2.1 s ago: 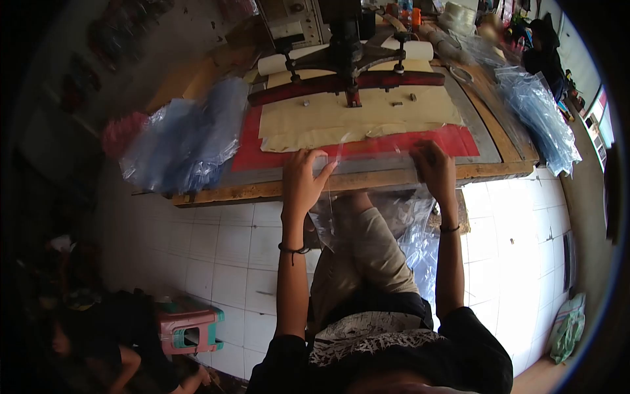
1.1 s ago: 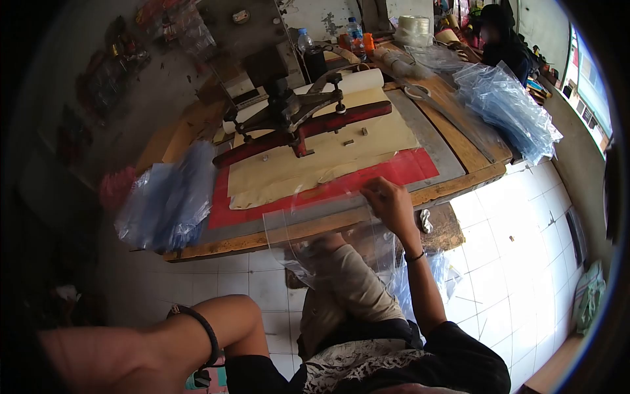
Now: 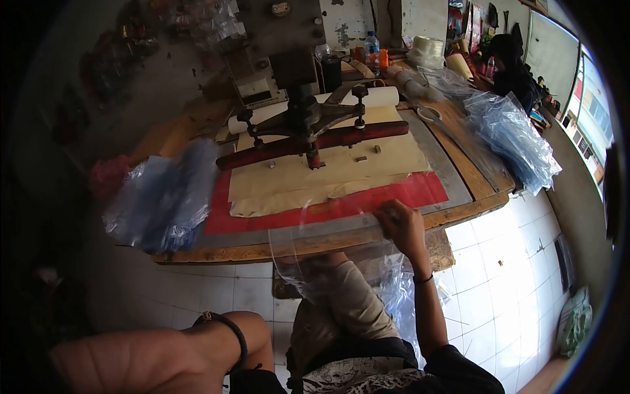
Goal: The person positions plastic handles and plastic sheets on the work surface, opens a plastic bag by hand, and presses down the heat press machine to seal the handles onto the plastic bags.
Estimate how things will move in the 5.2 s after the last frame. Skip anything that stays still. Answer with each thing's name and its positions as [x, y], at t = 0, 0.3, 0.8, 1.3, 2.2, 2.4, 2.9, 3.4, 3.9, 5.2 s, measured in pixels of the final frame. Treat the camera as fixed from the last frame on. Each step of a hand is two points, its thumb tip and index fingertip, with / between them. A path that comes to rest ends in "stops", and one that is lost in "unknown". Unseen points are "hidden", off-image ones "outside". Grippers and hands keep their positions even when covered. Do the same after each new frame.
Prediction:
clear plastic bag with handles: [337, 256] [332, 254] [328, 252] [329, 257] [331, 260] [329, 259] [334, 264] [323, 262] [324, 277] [327, 306]
right hand: [381, 213]/[384, 211] [377, 210]/[380, 209] [376, 208]/[380, 206] [376, 210]/[379, 209] [376, 213]/[379, 211] [377, 213]/[378, 211] [388, 210]/[384, 203] [374, 226]/[380, 206] [383, 256]/[386, 242] [382, 293]/[384, 272]

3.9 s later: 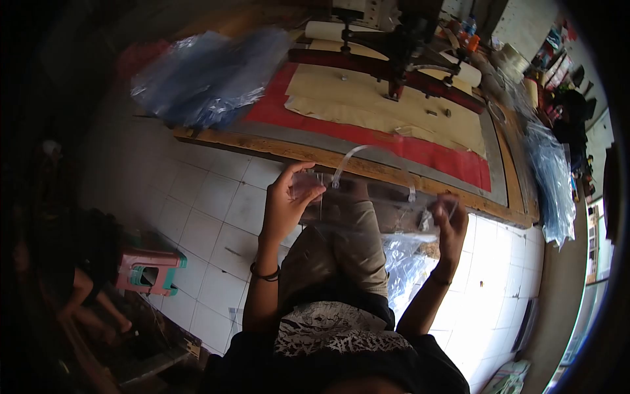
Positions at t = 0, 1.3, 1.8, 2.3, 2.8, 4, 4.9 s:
clear plastic bag with handles: [372, 205] [362, 237] [331, 222] [260, 246] [292, 236] [360, 235] [377, 180]
left hand: [322, 188]/[315, 169] [308, 225]/[303, 216] [270, 212]/[261, 200] [206, 217]/[195, 205] [241, 225]/[229, 205] [313, 224]/[308, 205] [351, 129]/[350, 113]
right hand: [434, 209]/[438, 198] [418, 245]/[422, 226] [385, 222]/[382, 214] [313, 272]/[297, 262] [353, 228]/[359, 208] [422, 224]/[432, 210] [430, 156]/[440, 144]

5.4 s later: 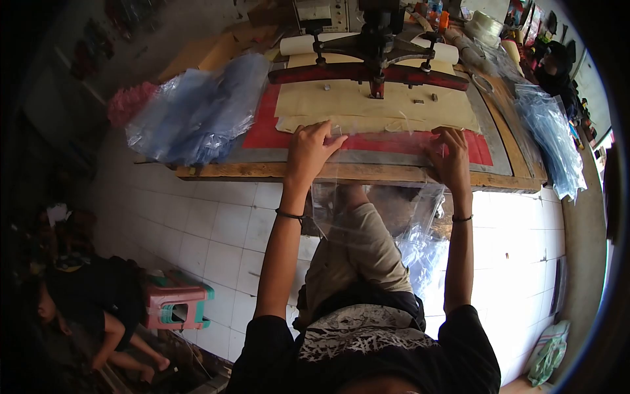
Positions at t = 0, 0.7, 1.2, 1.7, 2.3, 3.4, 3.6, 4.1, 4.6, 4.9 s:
left hand: [342, 141]/[332, 130] [336, 136]/[321, 143] [339, 137]/[321, 146] [330, 136]/[320, 143] [329, 133]/[324, 124] [345, 146]/[336, 125] [347, 149]/[338, 124] [350, 154]/[350, 129] stops
right hand: [426, 147]/[436, 143] [433, 150]/[436, 155] [431, 158]/[438, 160] [435, 156]/[440, 157] [439, 155]/[446, 142] [420, 163]/[442, 124] [413, 170]/[434, 136] [429, 166]/[443, 133] [460, 128]/[452, 117] [428, 144]/[430, 129]

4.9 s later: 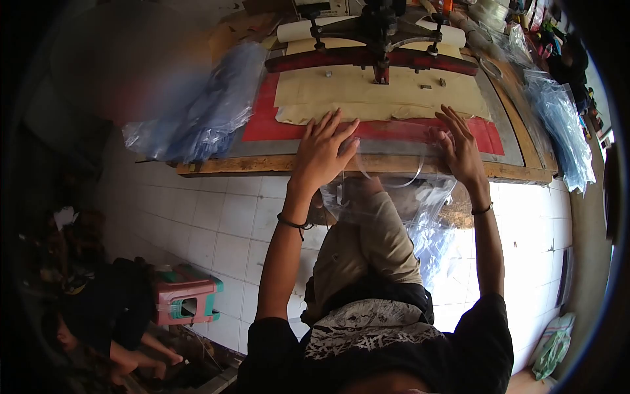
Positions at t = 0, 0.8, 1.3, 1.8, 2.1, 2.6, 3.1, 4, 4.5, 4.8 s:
clear plastic bag with handles: [388, 179] [387, 184] [381, 179] [383, 187] [387, 197] [393, 187] [382, 187] [378, 211] [371, 202] [454, 140]
left hand: [356, 143]/[356, 120] [356, 145]/[349, 120] [356, 145]/[348, 120] [357, 146]/[359, 124] [359, 165]/[361, 141] [396, 152]/[396, 125] [398, 159]/[396, 130] [350, 205]/[301, 186] [301, 169]/[307, 164] [336, 214]/[340, 211]
right hand: [438, 133]/[439, 116] [430, 139]/[437, 104] [410, 135]/[416, 113] [408, 144]/[417, 119] [408, 162]/[420, 133] [410, 157]/[424, 134] [434, 163]/[442, 149] [431, 205]/[431, 204] [451, 158]/[450, 153] [559, 182]/[568, 171]

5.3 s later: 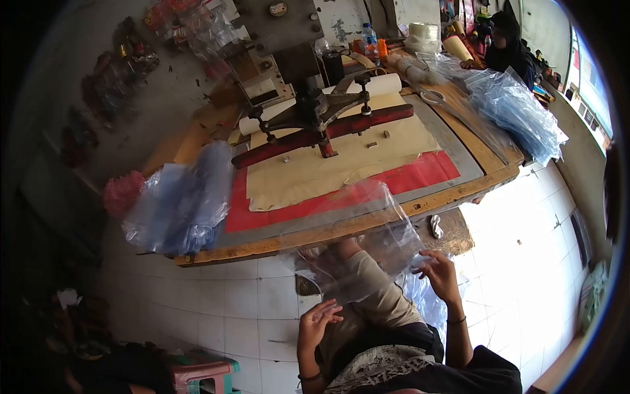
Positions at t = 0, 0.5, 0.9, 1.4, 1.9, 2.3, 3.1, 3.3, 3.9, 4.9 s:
clear plastic bag with handles: [354, 246] [344, 241] [348, 244] [349, 242] [357, 238] [361, 235] [358, 239] [355, 241] [348, 246] [355, 309]
left hand: [333, 311]/[333, 302] [309, 311]/[313, 297] [322, 310]/[330, 293] [334, 315]/[316, 291] [343, 291]/[351, 276] [356, 286]/[361, 275] [346, 294]/[350, 290] [337, 288]/[340, 280] [317, 313]/[320, 302] [327, 318]/[326, 307]
right hand: [422, 265]/[420, 255] [415, 276]/[420, 267] [415, 269]/[419, 251] [417, 281]/[416, 278] [412, 270]/[410, 268] [452, 262]/[421, 254] [403, 265]/[385, 264] [401, 263]/[385, 259] [410, 278]/[404, 272] [424, 303]/[416, 294]

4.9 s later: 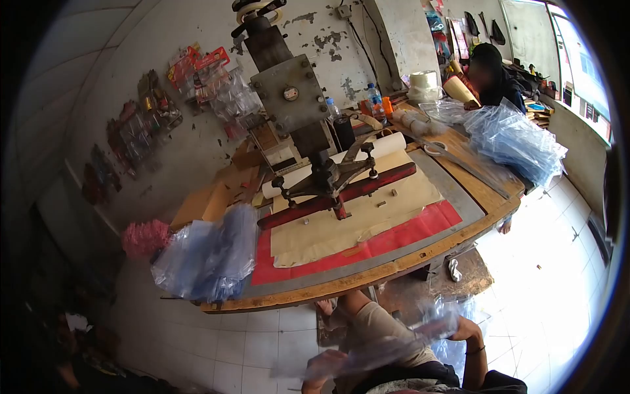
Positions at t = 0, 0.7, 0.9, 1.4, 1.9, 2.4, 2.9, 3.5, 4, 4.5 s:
clear plastic bag with handles: [369, 350] [384, 386] [384, 392] [352, 325] [368, 283] [370, 252] [375, 272] [391, 270] [434, 231] [421, 211]
left hand: [344, 359]/[343, 350] [350, 372]/[355, 363] [344, 378]/[350, 366] [347, 377]/[348, 360] [338, 334]/[328, 315] [330, 301]/[326, 291] [350, 320]/[351, 309] [357, 309]/[341, 272] [400, 251]/[391, 217] [388, 226]/[389, 212]
right hand: [433, 338]/[425, 332] [416, 333]/[410, 330] [418, 335]/[408, 335] [408, 329]/[404, 318] [421, 300]/[425, 278] [421, 271]/[432, 252] [424, 280]/[434, 254] [446, 268]/[456, 241] [484, 238]/[495, 218] [467, 207]/[474, 189]

